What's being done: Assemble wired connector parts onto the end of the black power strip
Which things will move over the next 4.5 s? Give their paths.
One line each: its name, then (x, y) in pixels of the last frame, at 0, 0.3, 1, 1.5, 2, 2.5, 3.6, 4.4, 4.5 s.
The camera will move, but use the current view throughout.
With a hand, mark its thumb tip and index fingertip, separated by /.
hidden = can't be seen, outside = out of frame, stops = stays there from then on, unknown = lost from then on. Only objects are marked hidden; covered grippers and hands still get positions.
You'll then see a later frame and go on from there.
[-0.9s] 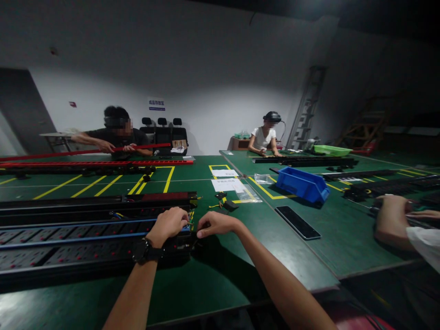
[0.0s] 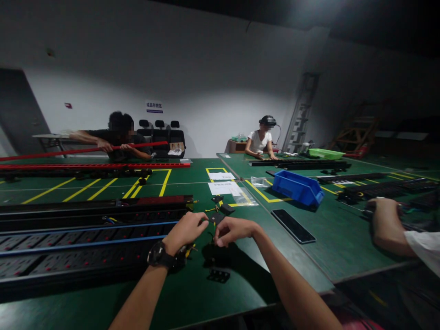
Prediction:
black terminal block connector: (219, 275) (219, 275) (219, 275) (219, 275) (219, 275) hidden (228, 210) (240, 219) (240, 219)
short yellow-green wire: (214, 235) (213, 236) (212, 239) (211, 241) (211, 241) hidden (224, 204) hidden hidden
left hand: (207, 221)/(209, 224) (188, 220)/(186, 226) (181, 216)/(181, 221) (180, 216)/(180, 220) (182, 218)/(182, 223) stops

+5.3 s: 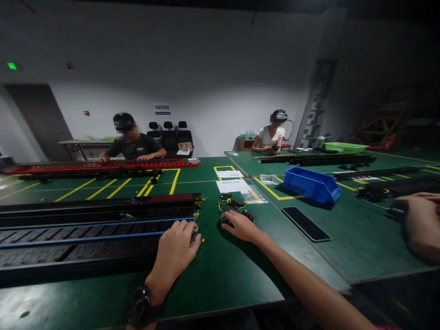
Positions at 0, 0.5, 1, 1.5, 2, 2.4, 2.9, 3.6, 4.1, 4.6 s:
left hand: (196, 235)/(195, 230) (194, 262)/(200, 252) (197, 264)/(202, 252) (195, 264)/(198, 248) (195, 261)/(198, 247) (195, 252)/(197, 246) (195, 250)/(199, 245) (194, 251)/(198, 244) stops
right hand: (224, 227)/(222, 221) (224, 226)/(223, 219) (224, 227)/(222, 223) (224, 227)/(225, 224) (218, 227)/(217, 227) (205, 242)/(202, 244) (204, 242)/(201, 243) (203, 242)/(200, 243) (232, 213)/(233, 216) (219, 229)/(220, 225)

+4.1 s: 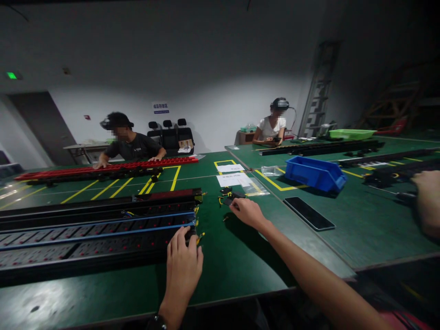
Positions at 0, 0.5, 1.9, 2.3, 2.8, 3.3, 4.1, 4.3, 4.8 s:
right hand: (232, 206)/(233, 209) (219, 222)/(220, 218) (196, 231)/(198, 228) (196, 233)/(196, 230) (197, 232)/(198, 228) (198, 236)/(196, 230) (202, 246)/(193, 235) (203, 245)/(194, 236) (211, 242)/(199, 240)

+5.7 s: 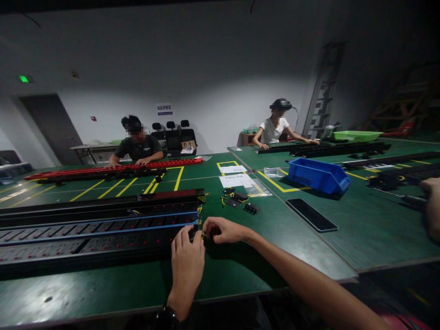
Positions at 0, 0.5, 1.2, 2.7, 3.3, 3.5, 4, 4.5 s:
right hand: (216, 242)/(205, 234) (210, 245)/(206, 235) (210, 244)/(208, 234) (208, 234)/(207, 237) (208, 234)/(207, 237) (209, 231)/(207, 230) stops

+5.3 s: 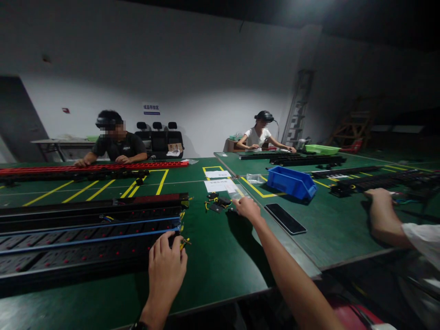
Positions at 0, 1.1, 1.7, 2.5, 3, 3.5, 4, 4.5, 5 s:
black terminal block connector: hidden hidden (234, 205) (229, 215) (228, 213) (221, 210) (214, 208) (212, 207) (211, 216)
flat black end cap: (216, 208) (216, 208) (216, 208) (216, 208) (216, 208) (212, 211) (209, 214) stops

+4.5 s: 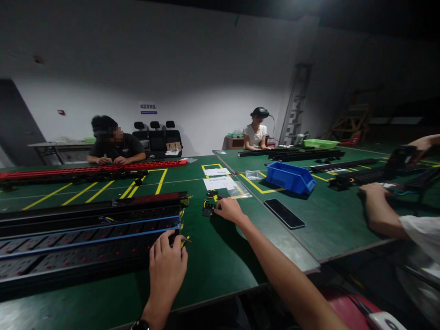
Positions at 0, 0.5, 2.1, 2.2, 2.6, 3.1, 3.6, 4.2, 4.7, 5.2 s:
flat black end cap: (208, 213) (208, 213) hidden (226, 213) (230, 214) (230, 214) (230, 215) (231, 214) (232, 202) (226, 209)
right hand: (215, 210)/(218, 211) (233, 202)/(235, 202) unknown

